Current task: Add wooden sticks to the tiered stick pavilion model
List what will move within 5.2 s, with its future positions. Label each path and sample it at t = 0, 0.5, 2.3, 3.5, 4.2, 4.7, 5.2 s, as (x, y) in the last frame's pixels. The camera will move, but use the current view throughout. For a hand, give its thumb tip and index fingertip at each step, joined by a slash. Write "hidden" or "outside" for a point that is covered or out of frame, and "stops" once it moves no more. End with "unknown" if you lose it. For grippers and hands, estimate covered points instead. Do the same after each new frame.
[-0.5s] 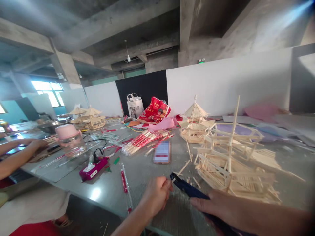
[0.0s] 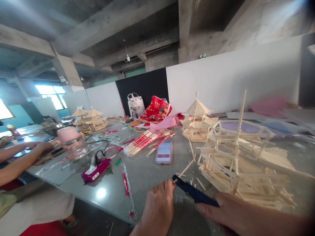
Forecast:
dark blue cutting pliers: (193, 191) (193, 191) hidden (276, 148) stops
short wooden stick: (174, 182) (175, 181) (246, 191) hidden hidden hidden hidden
left hand: (169, 187)/(172, 192) (170, 185)/(174, 191) (241, 191)/(242, 197) (259, 155)/(254, 160) (256, 154)/(250, 158) (260, 155)/(251, 160) (259, 156)/(253, 163)

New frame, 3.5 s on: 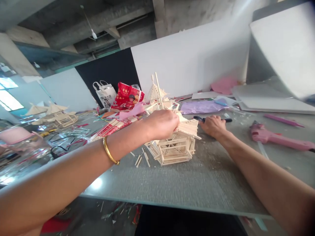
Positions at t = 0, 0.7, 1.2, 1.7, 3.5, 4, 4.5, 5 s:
dark blue cutting pliers: (207, 120) (206, 121) (206, 121) (206, 120) hidden hidden hidden (216, 121)
left hand: (169, 128)/(169, 132) (168, 128)/(169, 131) (170, 128)/(169, 133) (168, 129)/(167, 134) (124, 133)/(130, 136) (128, 131)/(134, 135) (132, 130)/(137, 134) (150, 129)/(154, 134)

